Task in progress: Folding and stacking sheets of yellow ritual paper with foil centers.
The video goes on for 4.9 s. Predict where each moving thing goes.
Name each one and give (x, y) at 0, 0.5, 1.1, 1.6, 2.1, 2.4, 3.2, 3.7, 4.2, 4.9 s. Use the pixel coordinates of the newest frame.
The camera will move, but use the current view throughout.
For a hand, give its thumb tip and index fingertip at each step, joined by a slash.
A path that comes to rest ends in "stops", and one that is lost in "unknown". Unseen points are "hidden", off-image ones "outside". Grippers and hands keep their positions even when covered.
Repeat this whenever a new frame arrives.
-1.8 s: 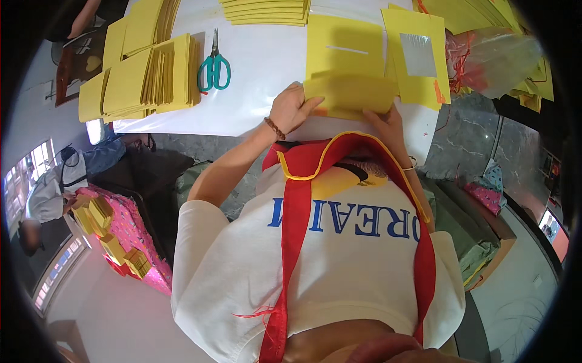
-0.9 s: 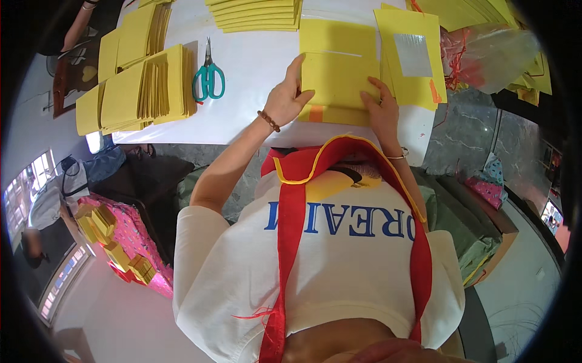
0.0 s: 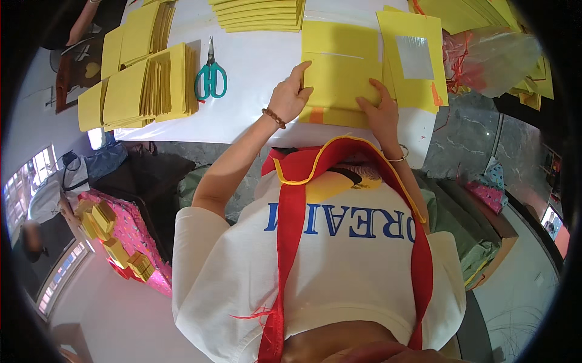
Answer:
folded bundle of yellow paper: (341, 82) (341, 82) (340, 83) (341, 83) (341, 80) (343, 75) outside outside outside hidden
sheaf of yellow foil-centered paper: (340, 47) (340, 47) (340, 47) (340, 47) (340, 47) (340, 47) (340, 47) (340, 47) (340, 47) (344, 78)
left hand: (309, 91)/(307, 66) (354, 106)/(360, 80) (353, 110)/(360, 84) (347, 107)/(355, 84) (334, 107)/(351, 84) (338, 85)/(350, 70) (252, 3)/outside (255, 11)/outside (314, 101)/(329, 87) (320, 99)/(320, 96)
right hand: (359, 100)/(370, 82) (359, 99)/(369, 83) (368, 105)/(371, 91) (347, 105)/(359, 81) (349, 103)/(360, 80) (376, 110)/(393, 93) (366, 121)/(374, 104) (367, 121)/(373, 105) (374, 112)/(379, 96) (384, 101)/(379, 91)

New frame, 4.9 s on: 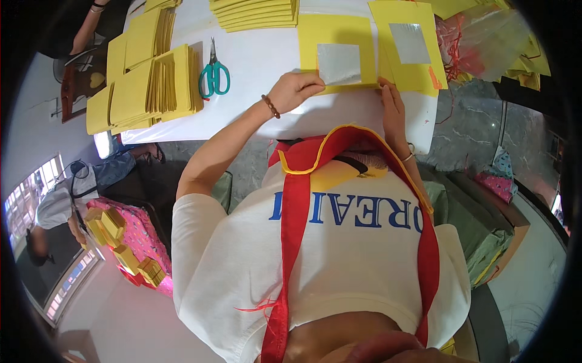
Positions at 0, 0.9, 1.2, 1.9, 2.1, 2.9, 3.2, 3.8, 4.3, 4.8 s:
sheaf of yellow foil-centered paper: (338, 59) (338, 65) (337, 66) (338, 65) (338, 65) (339, 63) (344, 67) (359, 56) (338, 66) (333, 69)
left hand: (321, 89)/(321, 87) (316, 83)/(317, 87) (316, 82)/(317, 88) (315, 82)/(318, 88) (315, 82)/(317, 86) (318, 84)/(320, 81) (289, 64)/(289, 47) (303, 48)/(298, 18) (315, 69)/(318, 49) (320, 78)/(316, 40)
right hand: (384, 88)/(379, 79) (381, 84)/(375, 77) (380, 85)/(376, 78) (379, 84)/(375, 76) (380, 85)/(376, 76) (371, 86)/(379, 70) (381, 89)/(374, 72) (397, 86)/(396, 66) (374, 90)/(368, 63) (361, 94)/(355, 69)

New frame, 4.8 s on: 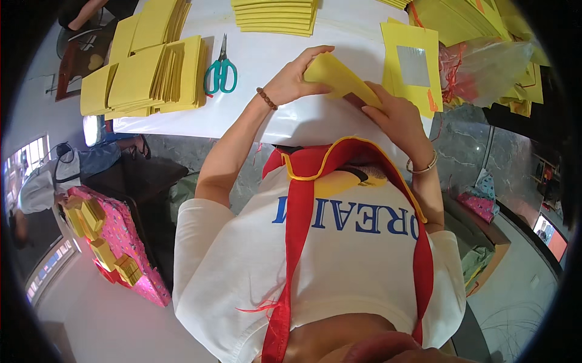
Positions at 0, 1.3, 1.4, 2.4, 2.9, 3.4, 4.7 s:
sheaf of yellow foil-centered paper: (345, 82) (355, 87) (353, 85) (344, 98) (343, 87) (340, 85) (336, 84)
left hand: (331, 89)/(333, 52) (328, 83)/(325, 54) (327, 82)/(323, 54) (317, 116)/(326, 104) (318, 87)/(312, 87) (318, 79)/(304, 67) (337, 112)/(348, 91)
right hand: (368, 109)/(365, 85) (405, 67)/(403, 53) (404, 68)/(402, 55) (381, 118)/(378, 103) (369, 107)/(369, 97) (365, 101)/(364, 92) (344, 124)/(350, 102)

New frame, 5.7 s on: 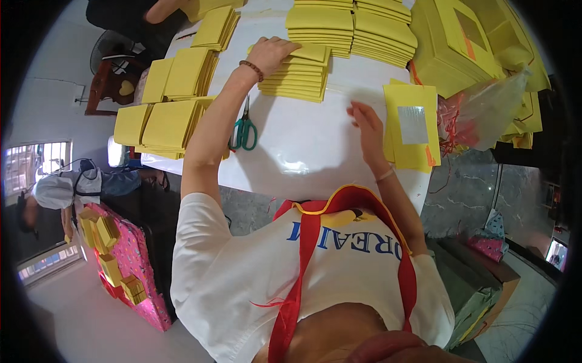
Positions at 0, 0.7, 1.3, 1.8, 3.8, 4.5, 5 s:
stack of folded yellow paper: (295, 73) (297, 69) (312, 87) (321, 103) hidden (368, 142) (365, 144)
left hand: (286, 56)/(298, 47) (283, 58)/(276, 72) (288, 99)/(283, 75) (305, 131)/(294, 89) (354, 114)/(332, 72) (348, 122)/(350, 103) (354, 123)/(349, 106)
right hand: (357, 110)/(351, 104) (316, 65)/(332, 57) (336, 106)/(353, 68) (334, 122)/(345, 91) unknown

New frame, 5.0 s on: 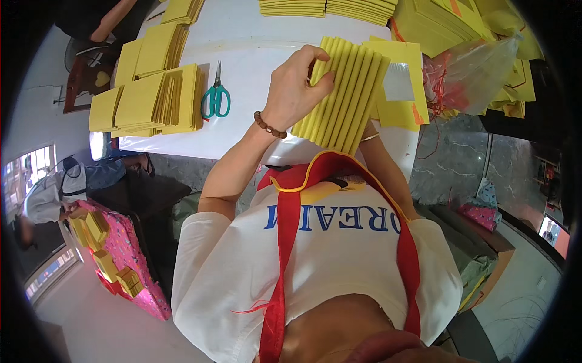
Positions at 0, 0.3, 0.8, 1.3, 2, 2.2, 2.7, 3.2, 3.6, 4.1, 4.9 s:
stack of folded yellow paper: (342, 94) (337, 94) (335, 95) (334, 88) (315, 81) (315, 80) (321, 70) outside outside stops
left hand: (328, 74)/(321, 58) (324, 74)/(317, 58) (333, 82)/(314, 60) (337, 84)/(310, 53) (303, 71)/(279, 53) (302, 67)/(281, 50) (305, 56)/(287, 37) outside outside outside outside

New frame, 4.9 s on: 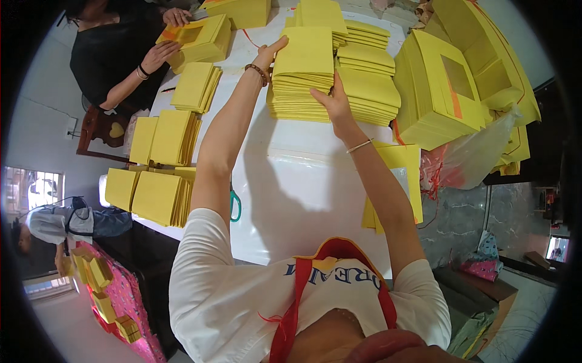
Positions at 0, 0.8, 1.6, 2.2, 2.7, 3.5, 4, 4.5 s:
sheaf of yellow foil-centered paper: (453, 78) (453, 78) (453, 78) (453, 78) (448, 76) (442, 72) (443, 74) (446, 78)
left hand: (281, 39)/(284, 46) (274, 142)/(278, 135) (378, 144)/(381, 142) (423, 71)/(411, 66) (424, 71)/(412, 72) unknown
right hand: (312, 89)/(323, 68) (369, 178)/(369, 167) (462, 157)/(456, 146) (473, 109)/(471, 102) (469, 106)/(465, 99) (466, 105)/(463, 100) (464, 107)/(462, 104) (487, 111)/(471, 94)

